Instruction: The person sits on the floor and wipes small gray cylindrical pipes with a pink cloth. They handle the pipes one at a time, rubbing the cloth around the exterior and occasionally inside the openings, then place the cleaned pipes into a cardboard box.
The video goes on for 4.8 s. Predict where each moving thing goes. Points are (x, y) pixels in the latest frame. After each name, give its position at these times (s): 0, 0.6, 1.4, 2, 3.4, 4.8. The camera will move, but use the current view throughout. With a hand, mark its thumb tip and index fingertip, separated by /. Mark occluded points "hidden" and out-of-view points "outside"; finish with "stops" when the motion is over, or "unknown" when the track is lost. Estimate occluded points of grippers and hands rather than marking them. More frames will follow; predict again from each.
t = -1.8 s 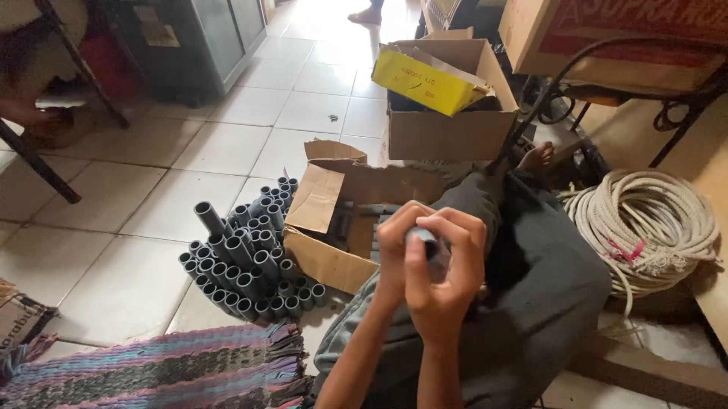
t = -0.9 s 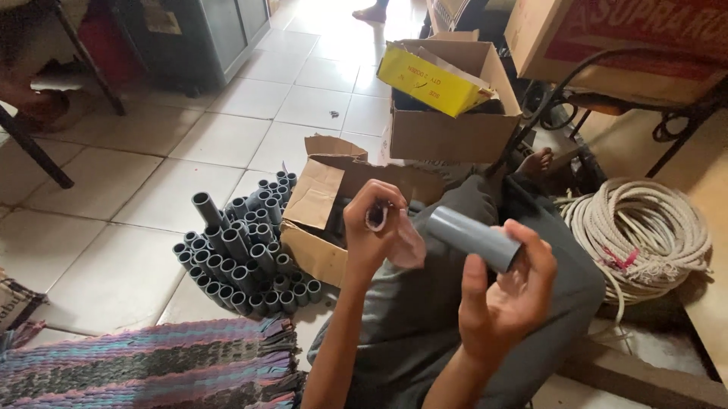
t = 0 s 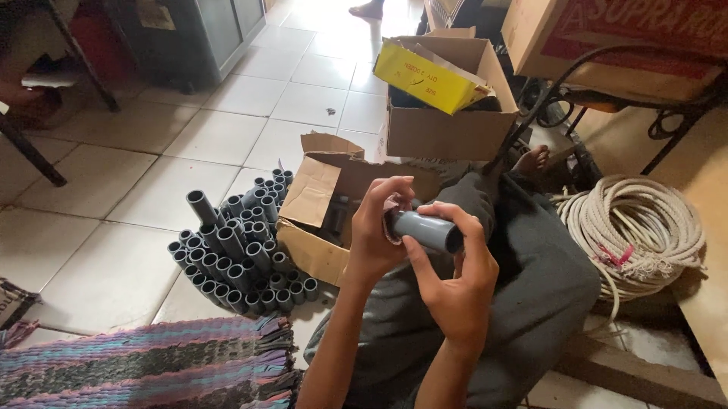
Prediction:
pink cloth: (392, 223) hidden hidden hidden (400, 286) hidden
left hand: (416, 221)/(406, 182) (428, 218)/(429, 194) (419, 240)/(434, 202) (413, 237)/(428, 203) (431, 231)/(425, 204) (427, 222)/(426, 209)
right hand: (408, 237)/(436, 209) (413, 232)/(442, 190) (416, 236)/(418, 189) (411, 225)/(419, 205) (429, 208)/(412, 223) (411, 208)/(438, 178)

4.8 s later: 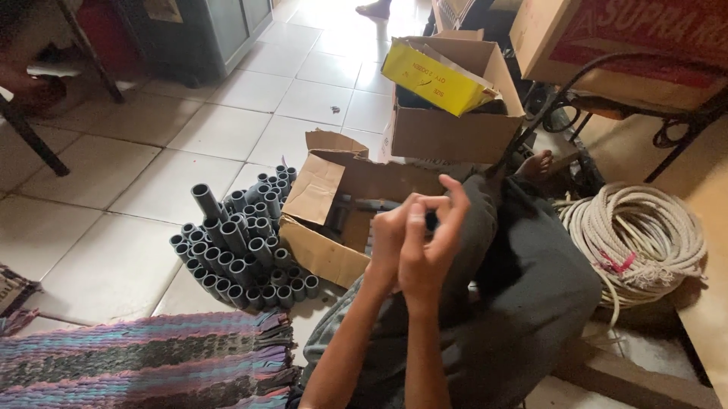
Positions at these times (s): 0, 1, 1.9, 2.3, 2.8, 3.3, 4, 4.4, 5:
short gray plastic pipe: (430, 220) (425, 232) (424, 230) (441, 233) (484, 211) (433, 223) (451, 225) (433, 234) (426, 217)
pink cloth: hidden hidden hidden hidden (404, 249) (397, 229) (396, 252) (404, 220) (401, 207)
left hand: (434, 222)/(432, 209) (431, 225)/(429, 204) (433, 223)/(432, 199) (445, 252)/(454, 197) (425, 213)/(413, 168) (390, 234)/(384, 174) (393, 228)/(405, 187) (407, 208)/(408, 180) (401, 189)/(387, 175)
right hand: (419, 207)/(447, 177) (435, 216)/(429, 198) (433, 218)/(424, 213) (435, 218)/(445, 198) (513, 231)/(520, 211) (421, 224)/(426, 208) (456, 219)/(457, 185) (436, 229)/(444, 197) (404, 220)/(437, 202)

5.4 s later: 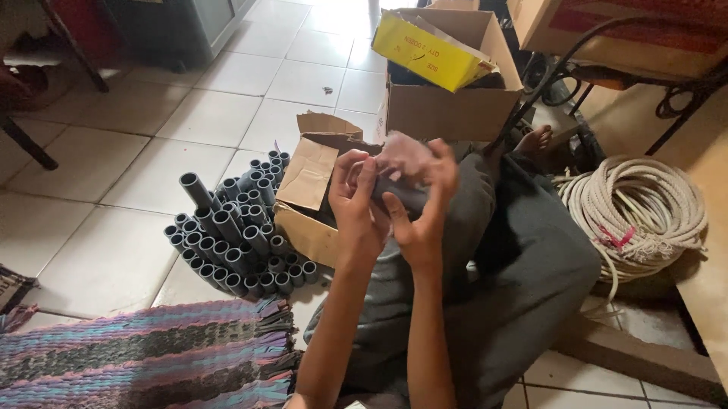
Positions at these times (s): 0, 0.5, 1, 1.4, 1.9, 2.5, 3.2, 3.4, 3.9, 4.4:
pink cloth: (405, 160) (401, 209) (410, 215) (390, 210) (389, 202) (412, 214) (410, 217) (399, 212) (396, 211) (419, 233)
left hand: (370, 160)/(364, 157) (351, 168)/(365, 158) (406, 200)/(404, 176) (375, 191)/(375, 170) (367, 186)/(368, 163) (396, 207)/(400, 186) (368, 189)/(400, 196) (352, 174)/(391, 194) (348, 168)/(386, 200) (360, 191)/(402, 195)
right hand: (386, 194)/(410, 169) (402, 211)/(424, 193) (422, 219)/(448, 226) (459, 224)/(467, 184) (431, 206)/(431, 238) (404, 217)/(422, 186) (392, 228)/(405, 197) (382, 224)/(398, 197) (373, 218)/(397, 200) (425, 201)/(409, 219)

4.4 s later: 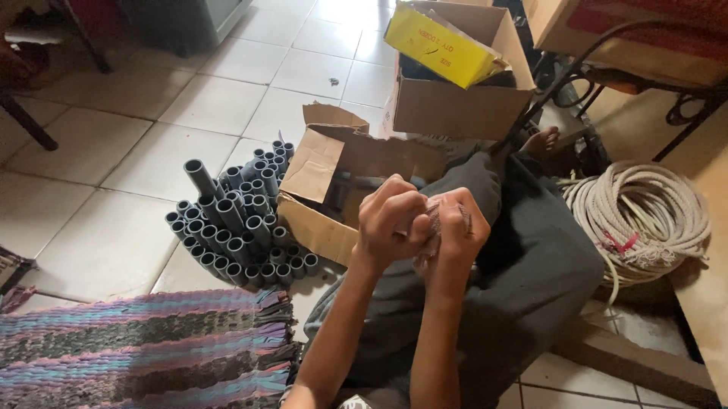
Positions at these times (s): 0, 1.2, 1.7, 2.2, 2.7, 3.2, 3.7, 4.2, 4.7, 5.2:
short gray plastic pipe: hidden hidden hidden (243, 164) (141, 225) (178, 224) stops
pink cloth: (432, 228) (435, 218) (424, 192) (426, 189) (380, 198) (409, 194) (441, 167) (494, 185) (460, 186) (460, 179)
short gray plastic pipe: hidden hidden hidden hidden hidden hidden hidden hidden (370, 221) (370, 130)
left hand: (375, 183)/(416, 190) (402, 160)/(419, 162) (430, 199)/(412, 182) (212, 177)/(216, 172) (108, 222)/(109, 220) (146, 250)/(139, 241) (250, 218)/(269, 205) (380, 221)/(379, 212) (371, 223)/(378, 205) (356, 131)/(362, 118)
right hand: (442, 196)/(424, 214) (451, 185)/(438, 195) (463, 179)/(439, 202) (451, 191)/(440, 184) (398, 199)/(396, 215) (422, 182)/(415, 187) (461, 181)/(450, 155) (520, 199)/(510, 174) (488, 193)/(472, 160) (504, 183)/(481, 152)

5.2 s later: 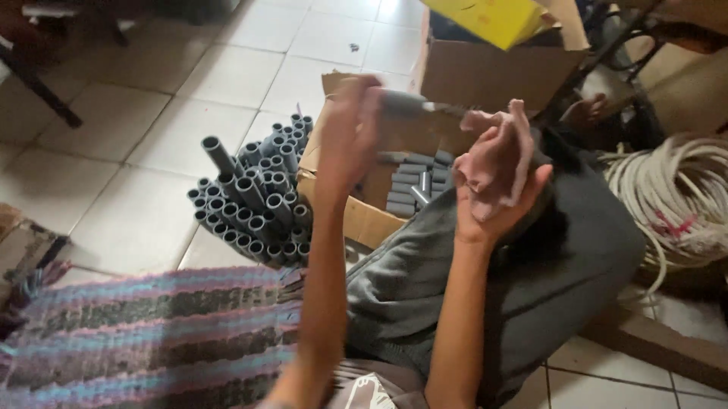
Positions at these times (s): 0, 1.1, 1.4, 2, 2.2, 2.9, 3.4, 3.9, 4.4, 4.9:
pink cloth: (498, 159) (526, 159) (531, 184) (440, 233) (439, 228) (437, 248) (426, 194) (397, 186) (415, 185) (424, 200)
short gray plastic pipe: (396, 103) (467, 164) (457, 164) (449, 170) (440, 173) hidden hidden hidden (407, 169) hidden
left hand: (380, 105)/(387, 89) (444, 167)/(458, 140) (437, 166)/(457, 144) (427, 174)/(449, 162) (419, 180)/(438, 173) (434, 242)/(461, 154) (426, 199)/(434, 141) (370, 139)/(394, 126) (393, 141)/(410, 148) (411, 168)/(415, 186)
right hand: (551, 165)/(525, 128) (532, 188)/(531, 134) (462, 184)/(501, 141) (485, 187)/(479, 180) (466, 196)/(477, 161) (452, 183)/(454, 174) (449, 197)/(462, 163) (418, 187)/(426, 157) (409, 181)/(416, 157) (383, 164)/(388, 144)

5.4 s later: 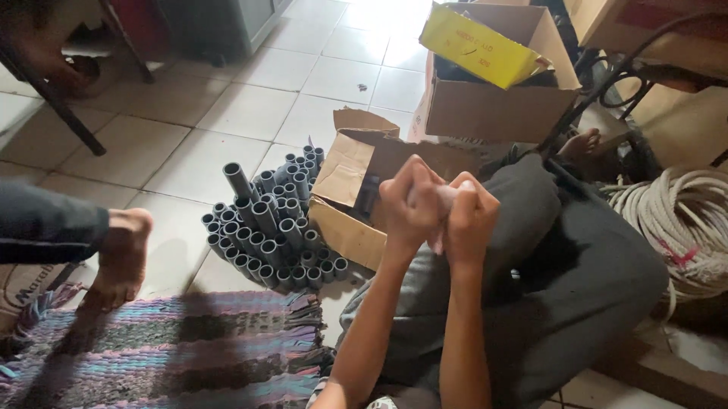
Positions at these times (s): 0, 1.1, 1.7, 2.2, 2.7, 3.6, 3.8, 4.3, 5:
pink cloth: (440, 207) (440, 186) (446, 183) (454, 185) (460, 198) (446, 187) (441, 196) (470, 191) (451, 188)
short gray plastic pipe: hidden hidden (441, 170) (448, 169) (444, 175) hidden hidden (461, 173) (447, 174)
left hand: (426, 172)/(437, 188) (450, 180)/(443, 134) (453, 181)/(441, 145) (454, 182)/(445, 145) (465, 185)/(470, 154) (440, 183)/(456, 147) (432, 157)/(439, 150) (453, 200)/(472, 147) (444, 177)/(449, 156)
right hand: (407, 185)/(412, 163) (465, 170)/(457, 162) (461, 184)/(463, 160) (467, 183)/(469, 158) (482, 171)/(461, 143) (455, 195)/(464, 157) (441, 195)/(446, 166) (502, 170)/(483, 177) (459, 191)/(466, 169)

